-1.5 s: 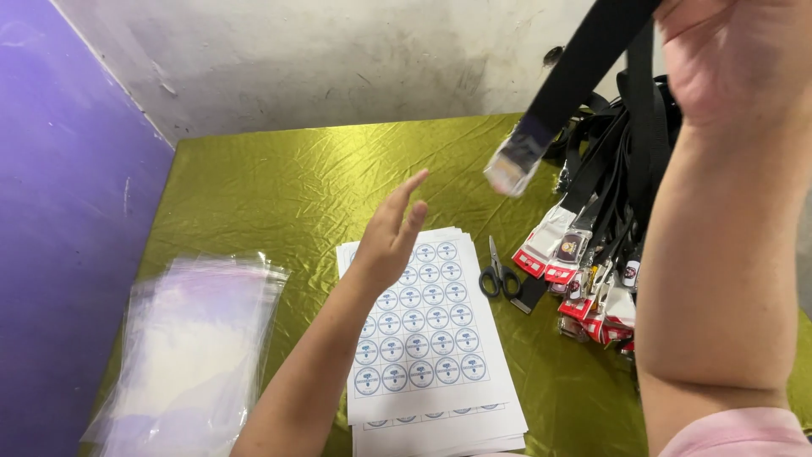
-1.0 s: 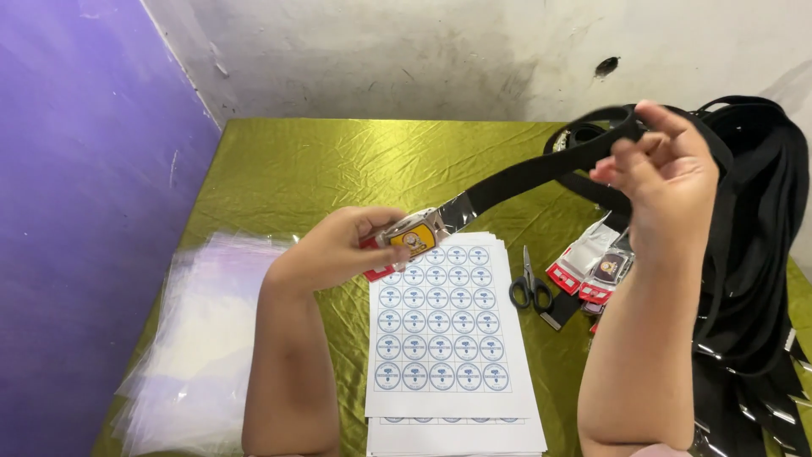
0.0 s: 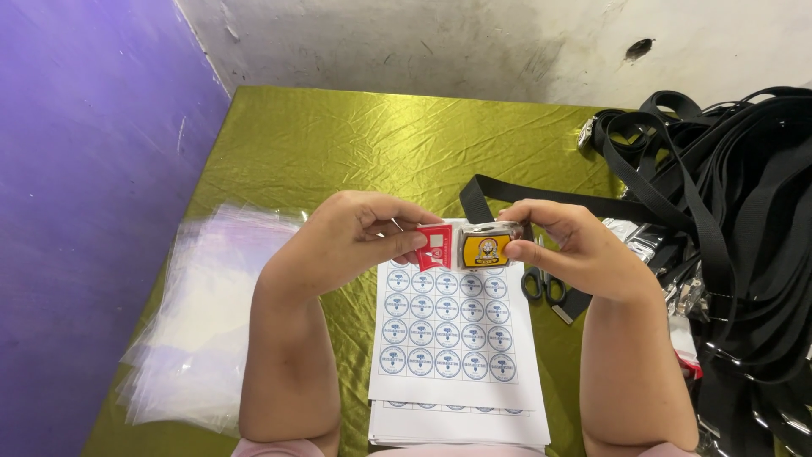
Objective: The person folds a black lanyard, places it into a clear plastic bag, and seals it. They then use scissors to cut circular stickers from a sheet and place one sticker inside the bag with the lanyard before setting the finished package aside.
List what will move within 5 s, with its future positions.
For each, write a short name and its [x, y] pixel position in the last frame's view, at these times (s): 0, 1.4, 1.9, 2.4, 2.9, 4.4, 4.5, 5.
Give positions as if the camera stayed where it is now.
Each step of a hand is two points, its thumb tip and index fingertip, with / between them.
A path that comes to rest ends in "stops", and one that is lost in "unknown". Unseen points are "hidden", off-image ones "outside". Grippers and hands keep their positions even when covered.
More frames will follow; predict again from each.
black webbing strap with yellow buckle and red tag: [480, 213] [515, 259] [518, 265] [485, 241] [491, 218] [478, 210] [483, 229] [457, 223]
left hand: [421, 242]/[433, 220] [379, 204]/[387, 208] [432, 215]/[436, 192] [442, 218]/[451, 224] [398, 165]/[405, 193] [445, 210]/[446, 194] [487, 230]/[489, 202] [366, 192]/[372, 195]
right hand: [509, 248]/[494, 239] [559, 276]/[571, 289] [519, 266]/[498, 264] [531, 246]/[519, 254] [581, 226]/[589, 247] [572, 212]/[578, 222] [535, 228]/[545, 238] [575, 234]/[571, 238]

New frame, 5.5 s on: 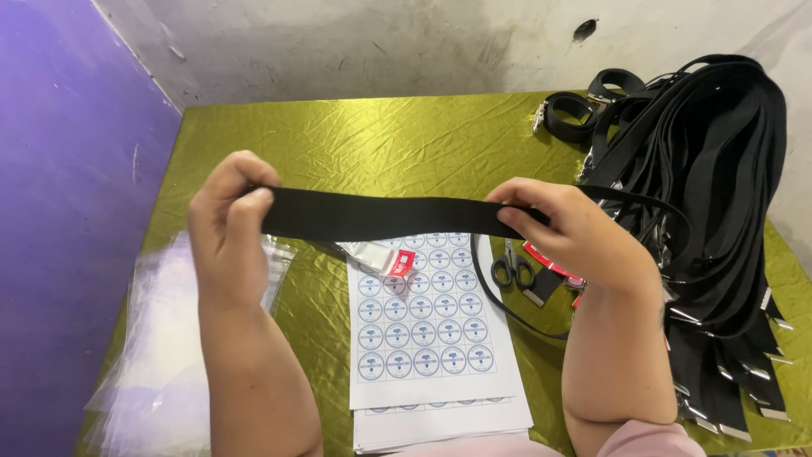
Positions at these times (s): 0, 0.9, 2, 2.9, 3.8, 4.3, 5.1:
black webbing strap with yellow buckle and red tag: [381, 217] [368, 322] [366, 322] [370, 320] [380, 312] [405, 309] [411, 306]
left hand: [264, 192]/[282, 192] [427, 337]/[414, 336] [425, 343]/[417, 341] [425, 349]/[429, 339] [417, 342]/[420, 329] [405, 333]/[408, 317] [411, 338]/[413, 321]
right hand: [503, 213]/[488, 215] [494, 286]/[490, 254] [516, 256]/[520, 236] [437, 322]/[438, 309] [448, 335]/[442, 321] [479, 315]/[478, 318] [483, 312]/[473, 312]

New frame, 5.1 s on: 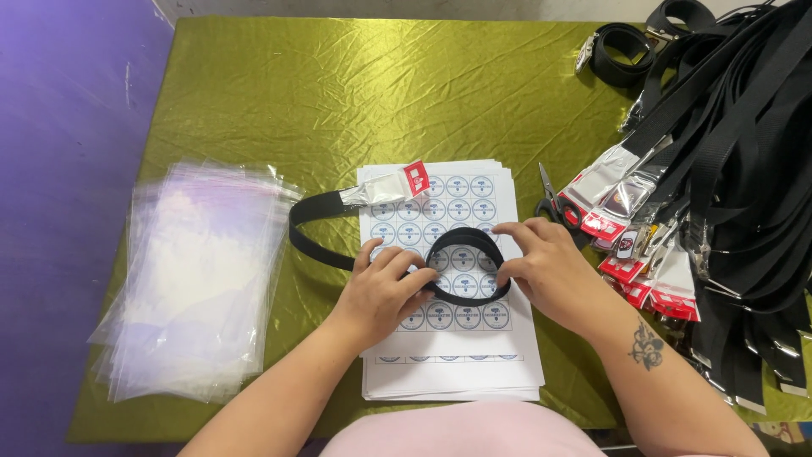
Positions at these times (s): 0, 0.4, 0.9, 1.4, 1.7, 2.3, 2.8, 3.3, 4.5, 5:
black webbing strap with yellow buckle and red tag: [431, 260] [436, 255] [447, 254] [451, 259] [454, 268] [467, 290] [474, 265] [465, 244] [462, 253] [464, 240]
left hand: [428, 293]/[432, 276] [434, 294]/[441, 279] [424, 270]/[404, 225] [388, 250]/[383, 219] [390, 260]/[395, 218] [407, 262]/[405, 226] [399, 255]/[392, 221] [414, 275]/[418, 237] [410, 276]/[415, 246] [373, 261]/[364, 230]
right hand: [509, 272]/[498, 271] [480, 295]/[460, 282] [523, 260]/[514, 269] [506, 251]/[513, 254] [523, 249]/[502, 224] [490, 267]/[483, 262] [455, 303]/[453, 265] [505, 277]/[489, 279] [514, 273]/[491, 262] [479, 276]/[480, 266]

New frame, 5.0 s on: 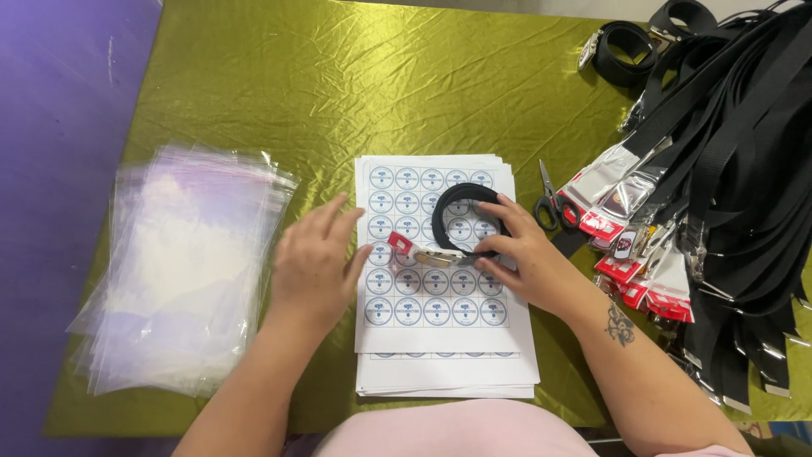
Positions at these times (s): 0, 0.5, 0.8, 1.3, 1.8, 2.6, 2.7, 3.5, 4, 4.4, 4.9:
black webbing strap with yellow buckle and red tag: [462, 227] [463, 232] [464, 231] [465, 225] [465, 226] [462, 220] [460, 223] [468, 244] [481, 232] [468, 235] [464, 237]
clear plastic bag: [188, 270] [186, 272] [191, 270] [336, 196] [382, 172] [376, 153] [375, 154] [423, 157] [411, 155] [402, 147] [400, 147]
left hand: [371, 245]/[362, 213] [213, 238]/[186, 208] [206, 234]/[199, 210] [348, 222]/[369, 184] [425, 249]/[419, 181] [368, 203]/[385, 191] [372, 204]/[389, 190] [406, 217]/[430, 194] [416, 220]/[440, 196] [406, 215]/[411, 185] [393, 209]/[412, 189]
right hand: [476, 263]/[478, 253] [464, 279]/[469, 212] [462, 274]/[468, 212] [469, 261]/[478, 207] [479, 252]/[480, 207] [481, 246]/[447, 220] [480, 248]/[440, 226] [467, 249]/[462, 192] [484, 233]/[489, 186] [465, 242]/[472, 188] [465, 243]/[471, 193]

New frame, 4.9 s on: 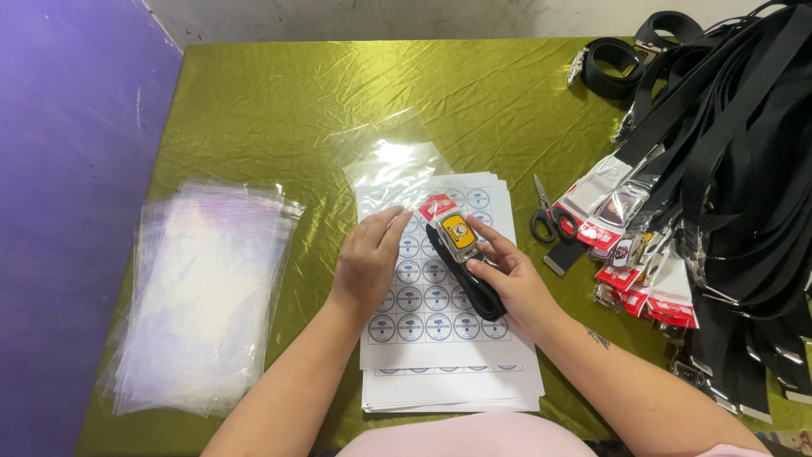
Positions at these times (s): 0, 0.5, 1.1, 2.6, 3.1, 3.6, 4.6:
black webbing strap with yellow buckle and red tag: [462, 259] [468, 256] [458, 250] [495, 234] [459, 246] [457, 249] [434, 233]
clear plastic bag: [396, 175] [409, 171] [380, 165] [387, 177] [377, 191] [397, 207] [402, 209]
left hand: [394, 234]/[410, 214] [422, 250]/[443, 224] [408, 254]/[364, 217] [209, 201]/[239, 174] [414, 227]/[420, 216] [415, 236]/[450, 221] [416, 233]/[425, 232]
right hand: [463, 265]/[467, 215] [471, 262]/[483, 211] [468, 268]/[462, 234] [508, 249]/[499, 210] [474, 264]/[463, 236] [465, 268]/[470, 238] [460, 282]/[457, 267]

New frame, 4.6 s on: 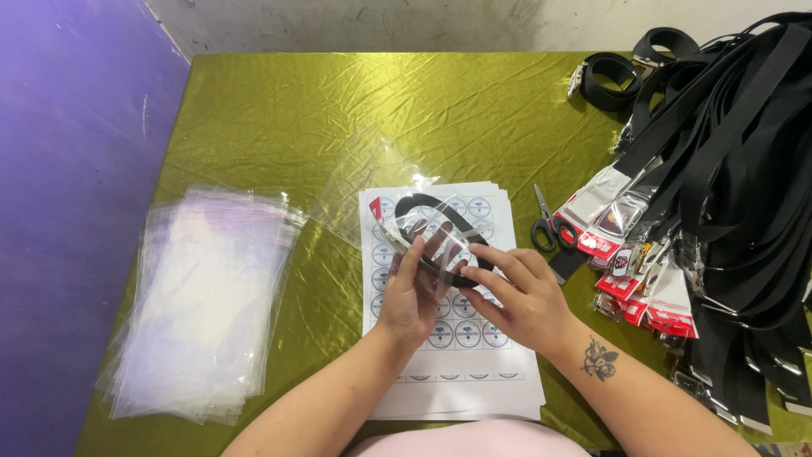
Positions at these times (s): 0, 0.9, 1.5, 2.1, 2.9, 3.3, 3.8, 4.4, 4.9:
black webbing strap with yellow buckle and red tag: [438, 237] [445, 232] [442, 240] [443, 240] [432, 236] [427, 231] [443, 238] [463, 213] [449, 206]
clear plastic bag: [406, 213] [444, 240] [452, 248] [454, 249] [457, 253] [453, 248] [478, 255] [489, 229] [484, 223]
left hand: [420, 237]/[429, 236] [434, 250]/[424, 221] [376, 241]/[412, 214] [373, 237]/[419, 213] [384, 238]/[418, 206] [376, 232]/[414, 211] [389, 238]/[433, 221] [399, 223]/[383, 189] [421, 231]/[408, 195]
right hand: [464, 286]/[460, 270] [470, 286]/[461, 274] [465, 282]/[461, 275] [460, 287]/[453, 282] [474, 285]/[487, 235] [464, 280]/[464, 254] [467, 276]/[464, 263] [484, 247]/[480, 238] [477, 236]/[471, 227]

